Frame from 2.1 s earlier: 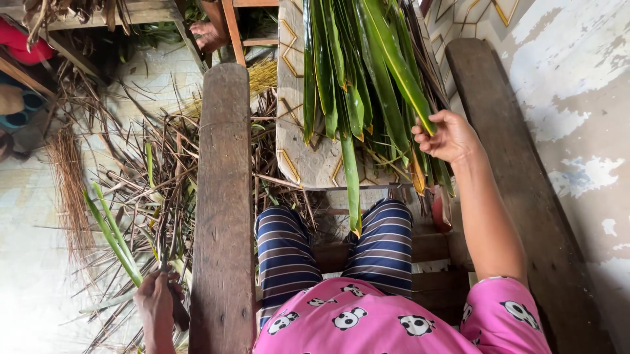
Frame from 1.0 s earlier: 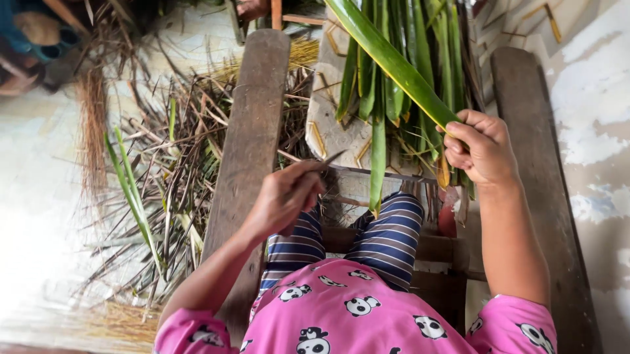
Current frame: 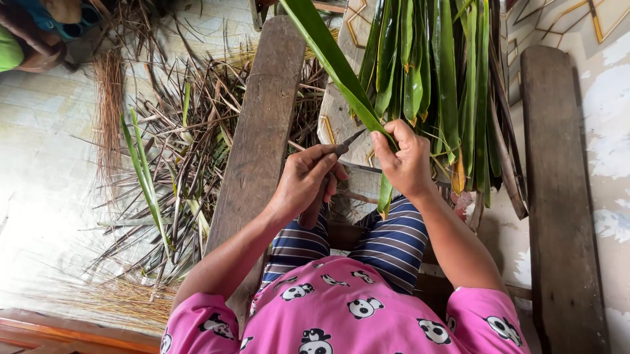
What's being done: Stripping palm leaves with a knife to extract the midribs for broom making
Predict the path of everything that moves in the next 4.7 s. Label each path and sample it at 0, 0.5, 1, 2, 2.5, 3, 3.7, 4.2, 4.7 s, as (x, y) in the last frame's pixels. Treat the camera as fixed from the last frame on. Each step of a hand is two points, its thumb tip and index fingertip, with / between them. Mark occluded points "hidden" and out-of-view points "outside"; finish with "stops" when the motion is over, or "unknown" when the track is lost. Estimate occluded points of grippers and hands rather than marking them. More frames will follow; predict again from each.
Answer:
small knife with dark wooden handle: (327, 167) (320, 171) (273, 145) (162, 105) (141, 121) (318, 175) (308, 166) (308, 180) (280, 173)
palm leaf with thin yellow midrib: (333, 61) (320, 59) (256, 68) (262, 118) (384, 100) (325, 64) (310, 83) (315, 93) (482, 144)
green leaf blade strip: hidden hidden hidden hidden (312, 175) (293, 130) (270, 116) (268, 126) (263, 146)
left hand: (333, 157)/(345, 150) (330, 159)/(340, 147) (278, 117)/(283, 108) (157, 82)/(159, 75) (130, 98)/(136, 99) (341, 155)/(334, 172) (324, 156)/(318, 164) (325, 177)/(319, 183) (294, 153)/(287, 160)
right hand: (375, 133)/(380, 142) (359, 149)/(364, 154) (331, 168)/(336, 173) (443, 206)/(444, 200) (492, 180)/(492, 176) (378, 156)/(384, 141) (343, 167)/(335, 165) (331, 167)/(330, 173) (414, 157)/(407, 157)

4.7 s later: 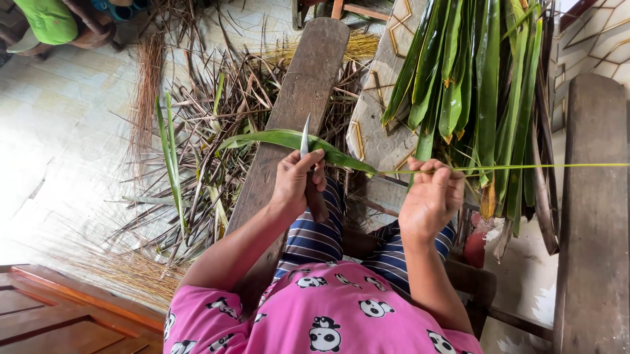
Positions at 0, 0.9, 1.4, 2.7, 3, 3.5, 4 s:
small knife with dark wooden handle: (308, 169) (236, 97) (321, 179) (317, 184) (305, 165) (247, 112) (322, 190)
palm leaf with thin yellow midrib: (522, 166) (484, 174) (354, 97) (310, 100) (303, 104) (294, 127) (296, 101)
green leaf blade strip: (293, 141) (242, 49) (224, 149) stops
left hand: (324, 151)/(317, 157) (228, 56)/(235, 65) (336, 150)/(348, 143) (331, 160)/(335, 152) (313, 143)/(316, 133) (253, 90)/(254, 84) (337, 174)/(343, 164)
right hand: (447, 171)/(440, 170) (488, 187)/(480, 190) (385, 175)/(376, 172) (346, 172)/(343, 173) (349, 178)/(342, 182) (367, 195)/(361, 197) (357, 180)/(353, 178)

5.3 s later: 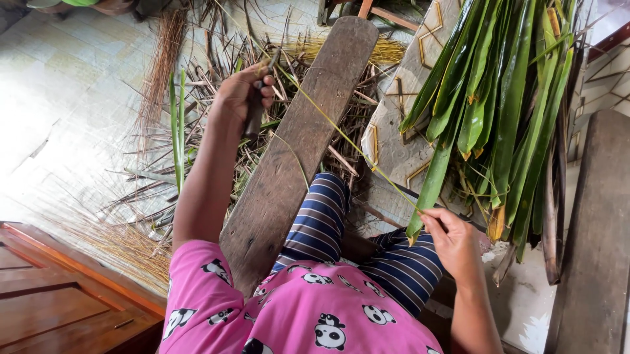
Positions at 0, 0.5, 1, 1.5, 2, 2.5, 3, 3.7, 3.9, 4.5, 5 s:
small knife with dark wooden handle: (259, 96) (210, 81) (302, 129) (339, 127) (315, 115) (289, 99) (246, 84) (301, 110) (311, 119) (292, 107) (252, 88)
palm leaf with thin yellow midrib: (330, 123) (355, 153) (391, 93) (350, 85) (344, 96) (351, 113) (376, 124) (367, 118) (362, 114) (360, 119) (373, 122)
left hand: (268, 73)/(274, 64) (212, 49)/(214, 40) (318, 93)/(320, 91) (354, 107)/(359, 101) (330, 91)/(332, 85) (302, 71)/(304, 66) (252, 54)/(258, 46) (315, 82)/(318, 76) (326, 94)/(328, 91) (304, 78)/(305, 75) (254, 58)/(257, 49)
right hand: (424, 221)/(418, 215) (480, 253)/(472, 244) (419, 142)/(421, 141) (367, 110)/(366, 113) (369, 125)/(367, 130) (383, 152)/(384, 154) (431, 172)/(433, 174) (413, 162)/(415, 163) (411, 162)/(414, 162) (420, 177)/(422, 177) (474, 190)/(478, 196)

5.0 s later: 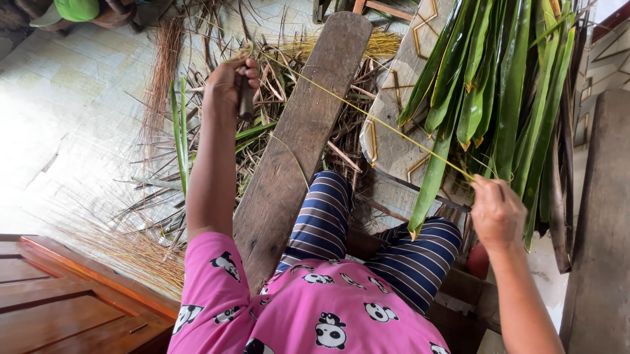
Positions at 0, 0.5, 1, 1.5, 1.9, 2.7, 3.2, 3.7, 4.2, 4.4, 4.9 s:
small knife with dark wooden handle: (246, 88) (207, 83) (263, 121) (341, 174) (320, 161) (318, 178) (289, 142) (273, 158) (292, 156) (248, 125) (283, 153)
palm leaf with thin yellow midrib: (369, 116) (593, 139) (627, 230) (505, 245) (455, 239) (358, 174) (352, 177) (369, 172) (363, 183) (370, 186) (360, 187)
left hand: (247, 59)/(249, 50) (211, 69)/(215, 58) (248, 109)/(248, 116) (356, 155)/(369, 149) (332, 142)/(335, 149) (331, 157)/(339, 148) (302, 121)/(306, 115) (288, 118)/(293, 115) (305, 124)/(308, 123) (256, 92)/(260, 93) (300, 121)/(305, 117)
right hand: (476, 179)/(480, 185) (609, 224)/(605, 222) (599, 224)/(593, 228) (386, 156)/(394, 155) (353, 202)/(345, 202) (362, 182)/(359, 180) (357, 185)/(352, 185) (373, 182)/(371, 179) (367, 192)/(366, 187) (371, 193)/(367, 191) (366, 194)/(359, 194)

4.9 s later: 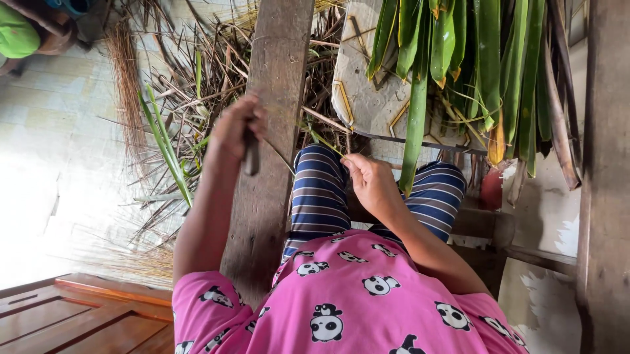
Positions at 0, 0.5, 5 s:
small knife with dark wooden handle: (252, 140) (293, 160) hidden
palm leaf with thin yellow midrib: (340, 154) (331, 170) hidden
left hand: (258, 101)/(263, 95) (304, 164)/(303, 153) unknown
right hand: (347, 160)/(341, 161) (338, 174)/(334, 171) (490, 79)/(522, 104)

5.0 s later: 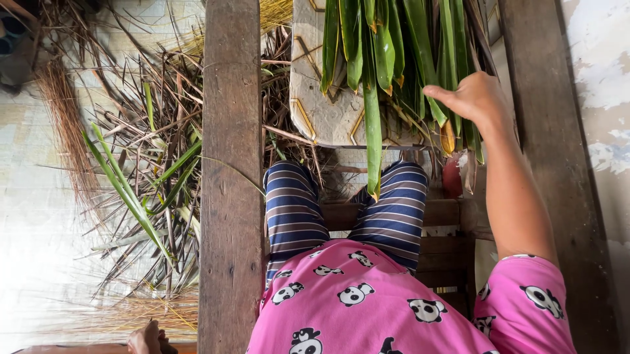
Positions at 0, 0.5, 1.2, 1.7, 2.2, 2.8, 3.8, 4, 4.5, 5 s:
small knife with dark wooden handle: hidden hidden (147, 319) (166, 208) (266, 159) (264, 157) (268, 162) (270, 161) (242, 149) (168, 128)
broad green palm leaf: (424, 54) (432, 49) (535, 46) (343, 42) (257, 50) (238, 50) (218, 47) (205, 48) (180, 57) (157, 92)
right hand: (429, 88)/(461, 107) (456, 83)/(456, 88) (529, 91)/(521, 85) (368, 93)/(368, 105) (300, 105)/(308, 117) (298, 108)/(303, 115) (295, 115)/(300, 120) (290, 124)/(293, 127) (284, 134)/(286, 136) (312, 158)/(312, 159)

